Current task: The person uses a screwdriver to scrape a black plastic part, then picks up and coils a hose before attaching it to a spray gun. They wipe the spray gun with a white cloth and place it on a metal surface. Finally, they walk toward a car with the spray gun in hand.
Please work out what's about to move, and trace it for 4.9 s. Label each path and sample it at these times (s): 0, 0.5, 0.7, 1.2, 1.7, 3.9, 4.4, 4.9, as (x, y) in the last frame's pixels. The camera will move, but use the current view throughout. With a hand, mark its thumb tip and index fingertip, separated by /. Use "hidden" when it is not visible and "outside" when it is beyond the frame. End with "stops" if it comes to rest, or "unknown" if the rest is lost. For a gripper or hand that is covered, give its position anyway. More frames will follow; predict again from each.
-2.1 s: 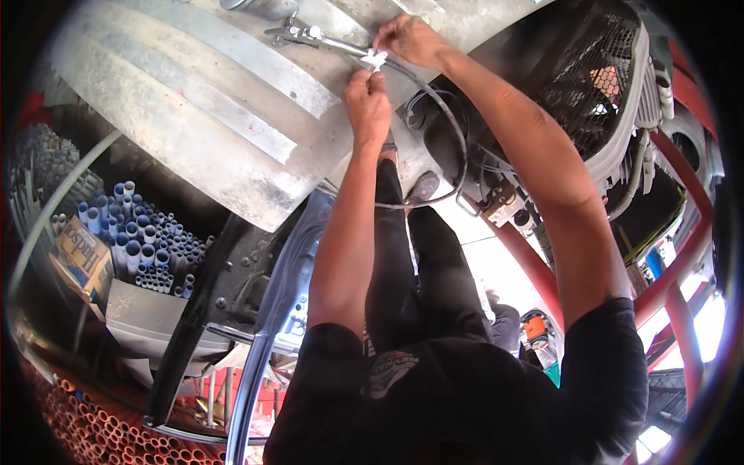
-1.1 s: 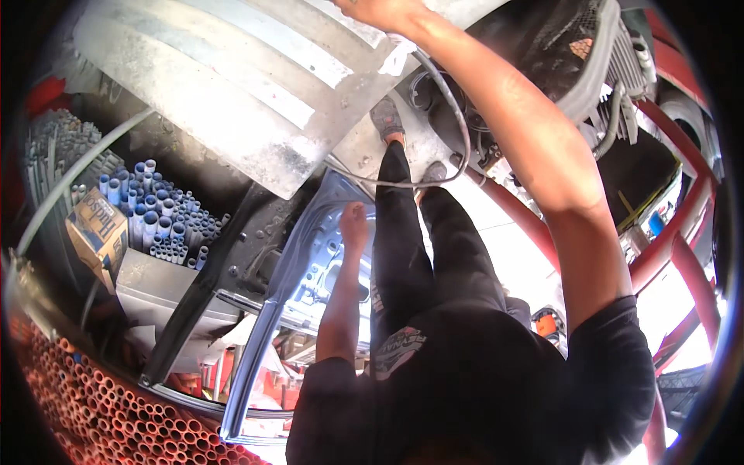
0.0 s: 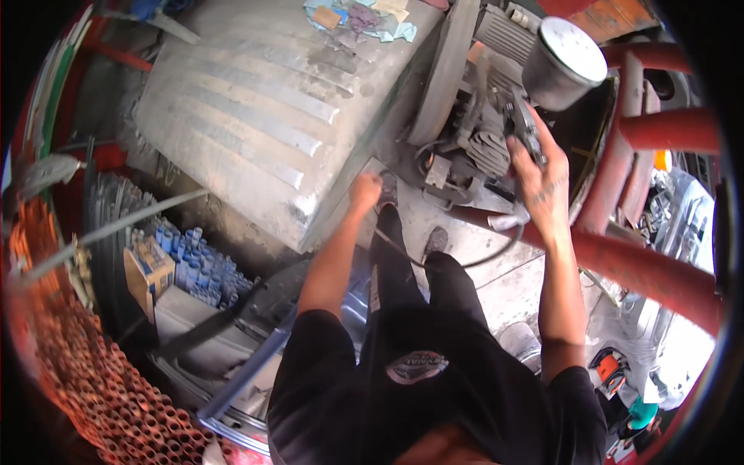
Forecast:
spray gun with white-lidded cup: (527, 116) (481, 154) (462, 180) (467, 238) (554, 343) hidden hidden hidden
air hose: (465, 264) (413, 178) (390, 185) hidden hidden (643, 319) (695, 270) (704, 213)
thin flat metal stick: hidden (349, 54) (323, 75) (336, 149) (421, 241) (629, 285) (652, 234) (675, 191)
left hand: (381, 178)/(378, 184) (351, 50)/(349, 64) (340, 74)/(334, 75) (342, 173)/(342, 166) (397, 280)/(402, 275) (626, 295)/(619, 291) (651, 245)/(645, 250) (687, 188)/(682, 189)
right hand: (513, 143)/(520, 109) (474, 188)/(483, 157) (455, 216)/(466, 186) (457, 292)/(478, 254) (523, 365)/(555, 359) unknown

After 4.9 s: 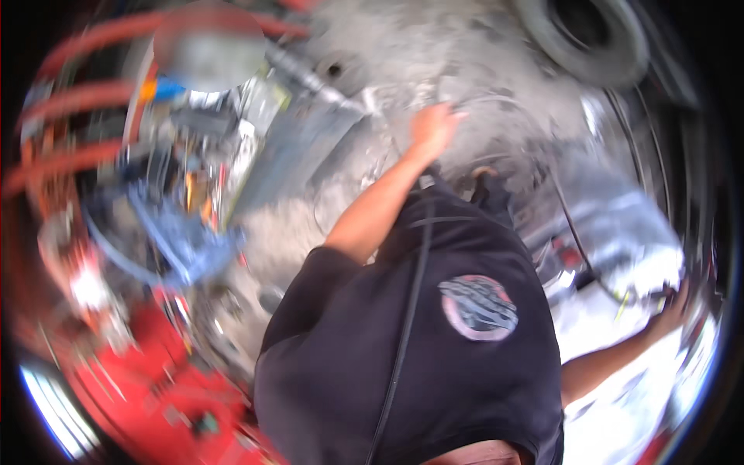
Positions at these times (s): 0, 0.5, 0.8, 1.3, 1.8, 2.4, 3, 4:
spray gun with white-lidded cup: (662, 320) (710, 246) hidden (716, 265) (704, 290) (691, 336) (670, 376) (642, 422)
air hose: (558, 192) (649, 178) (677, 151) (703, 181) (710, 224) (701, 289) (680, 340) (651, 394)
thin flat metal stick: (432, 123) (535, 68) (583, 49) (668, 83) (707, 155) (707, 244) (690, 304) (661, 364)
left hand: (465, 115)/(447, 117) (577, 93)/(560, 92) (584, 62)/(569, 59) (666, 85)/(662, 75) (705, 153)/(703, 146) (708, 240)/(709, 234) (691, 302)/(692, 297) (661, 365)/(662, 361)
right hand: (682, 282)/(683, 273) (713, 199)/(713, 194) unknown

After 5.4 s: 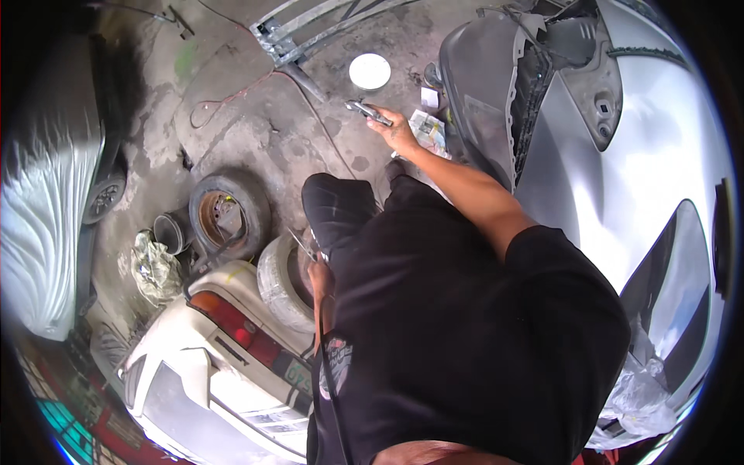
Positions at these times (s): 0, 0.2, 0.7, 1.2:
spray gun with white-lidded cup: (367, 108) (367, 115) (369, 120) (357, 136)
air hose: (378, 203) (349, 186) (353, 145) (338, 138)
thin flat metal stick: (302, 244) (245, 198) (201, 121) (253, 76)
left hand: (314, 264)/(323, 268) (264, 202)/(274, 201) (215, 124)/(225, 127) (261, 77)/(265, 84)
right hand: (361, 130)/(360, 114) (370, 128)/(370, 114) (366, 133)/(372, 122) (348, 147)/(357, 139)

